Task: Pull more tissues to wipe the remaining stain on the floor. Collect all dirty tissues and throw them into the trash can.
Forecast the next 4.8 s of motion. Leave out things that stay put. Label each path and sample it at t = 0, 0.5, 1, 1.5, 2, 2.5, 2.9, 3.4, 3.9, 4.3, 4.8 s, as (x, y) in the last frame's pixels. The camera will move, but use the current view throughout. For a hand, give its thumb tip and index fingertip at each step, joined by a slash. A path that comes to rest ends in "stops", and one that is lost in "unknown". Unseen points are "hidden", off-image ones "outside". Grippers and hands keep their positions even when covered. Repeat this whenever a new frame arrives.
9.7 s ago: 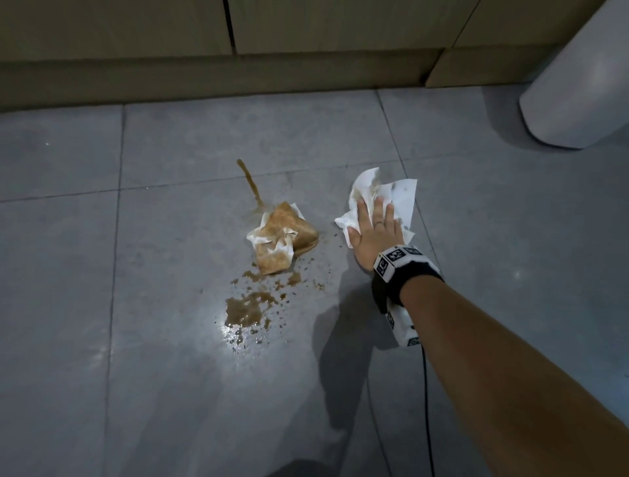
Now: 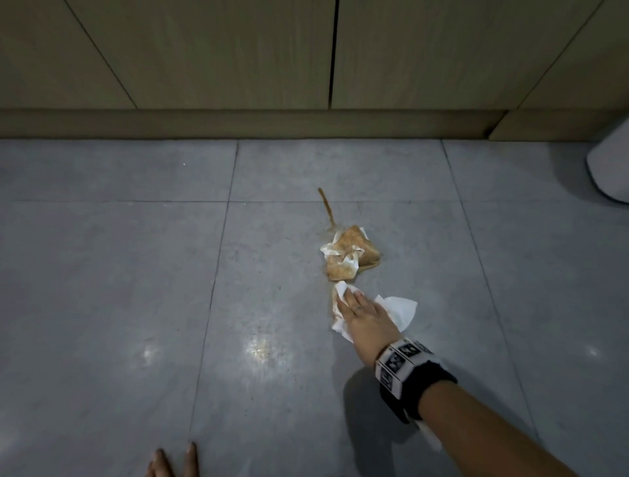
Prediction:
brown soaked tissue wad: (349, 253) (349, 253) (349, 253) (349, 253) (349, 253) (360, 260) (360, 250) (321, 222) (293, 252) (269, 258) (278, 238)
white wiping tissue: hidden hidden (339, 314) (334, 318) (363, 305) (373, 312) (374, 310) (360, 304) (354, 192) (321, 182) (315, 190)

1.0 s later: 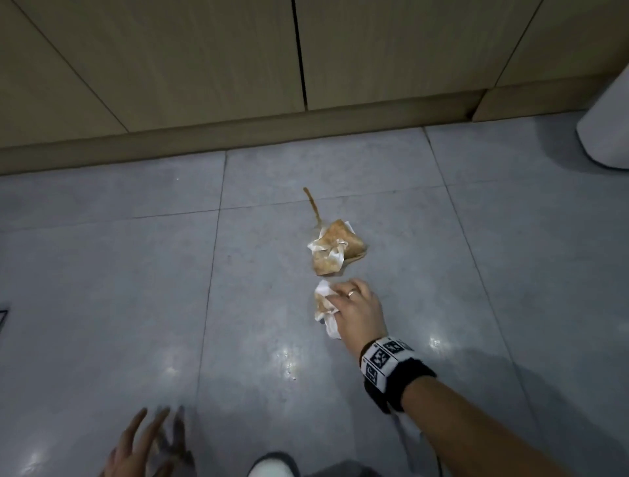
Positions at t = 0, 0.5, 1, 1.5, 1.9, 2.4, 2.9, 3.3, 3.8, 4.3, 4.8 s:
brown soaked tissue wad: (336, 247) (336, 247) (336, 247) (347, 253) (346, 243) (299, 219) (275, 250) (258, 259) (261, 238) (255, 235) (266, 238)
white wiping tissue: (327, 307) (325, 311) (353, 296) (362, 302) (363, 300) (349, 296) (332, 188) (304, 182) (301, 190) (303, 191) (309, 203)
left hand: (185, 448)/(169, 397) (246, 338)/(251, 300) (316, 272)/(332, 226) (332, 256)/(362, 240) (339, 249)/(346, 223) (303, 217)/(292, 202) (265, 249)/(285, 244) (242, 256)/(258, 246) (251, 231)/(272, 234) (245, 228)/(264, 232) (256, 233)/(275, 234)
right hand: (333, 318)/(326, 322) (333, 338)/(321, 339) (372, 354)/(348, 316) (381, 383)/(358, 333) (377, 354)/(362, 309) (358, 346)/(342, 319) (337, 200)/(334, 181) (305, 181)/(304, 173) (309, 202)/(299, 187) (309, 202)/(302, 196) (316, 220)/(305, 201)

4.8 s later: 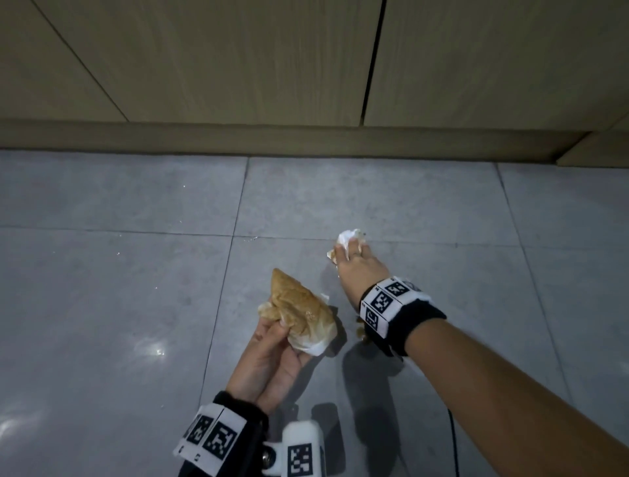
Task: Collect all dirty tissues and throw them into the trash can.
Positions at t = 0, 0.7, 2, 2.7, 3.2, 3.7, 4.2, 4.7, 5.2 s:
brown soaked tissue wad: (301, 312) (310, 299) (310, 312) (310, 308) (304, 316) (298, 334) (314, 359) (313, 348) (317, 332)
white wiping tissue: (348, 245) (347, 243) (354, 260) (366, 308) (363, 325) (365, 342) (367, 363) (379, 308) (377, 316)
left hand: (295, 322)/(307, 294) (303, 313)/(322, 286) (300, 317)/(320, 294) (294, 309)/(324, 290) (303, 313)/(344, 294) (289, 337)/(317, 310) (307, 391)/(326, 318) (308, 373)/(325, 313) (312, 347)/(321, 303)
right hand: (355, 270)/(342, 239) (357, 267)/(335, 240) (362, 293)/(347, 255) (365, 332)/(360, 313) (369, 389)/(377, 387) (376, 404)/(387, 405) (375, 377)/(362, 372) (378, 331)/(370, 312) (381, 329)/(372, 318)

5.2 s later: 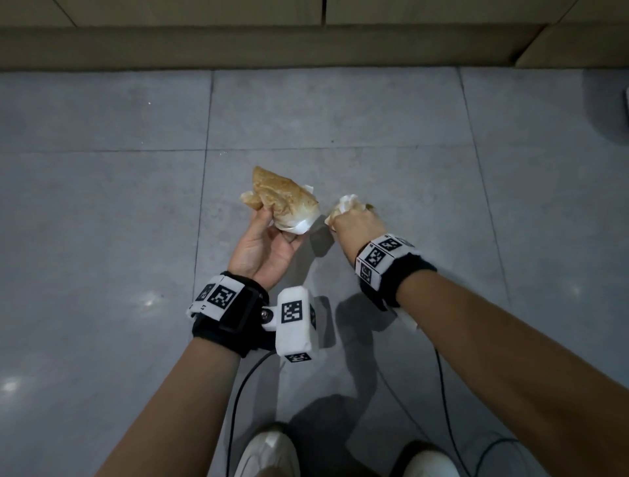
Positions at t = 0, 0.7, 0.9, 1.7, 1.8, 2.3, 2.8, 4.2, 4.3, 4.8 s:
brown soaked tissue wad: (284, 200) (309, 198) (296, 186) (321, 194) (323, 195) (309, 194) (312, 198) (324, 202) (317, 196) (288, 190)
white wiping tissue: (344, 209) (352, 221) (350, 224) (367, 202) (366, 206) (363, 215) (379, 212) (373, 199) (374, 197) (353, 250)
left hand: (278, 200)/(290, 189) (309, 215)/(297, 178) (307, 208)/(285, 160) (329, 212)/(311, 169) (331, 213)/(315, 169) (308, 203)/(294, 168) (314, 206)/(298, 174) (334, 221)/(319, 172) (326, 217)/(311, 169) (304, 212)/(283, 164)
right hand: (347, 219)/(341, 214) (361, 250)/(337, 230) (359, 246)/(337, 228) (375, 215)/(362, 197) (373, 216)/(362, 199) (368, 226)/(356, 214) (385, 218)/(381, 216) (382, 206)/(372, 204) (383, 207)/(373, 205) (365, 253)/(349, 241)

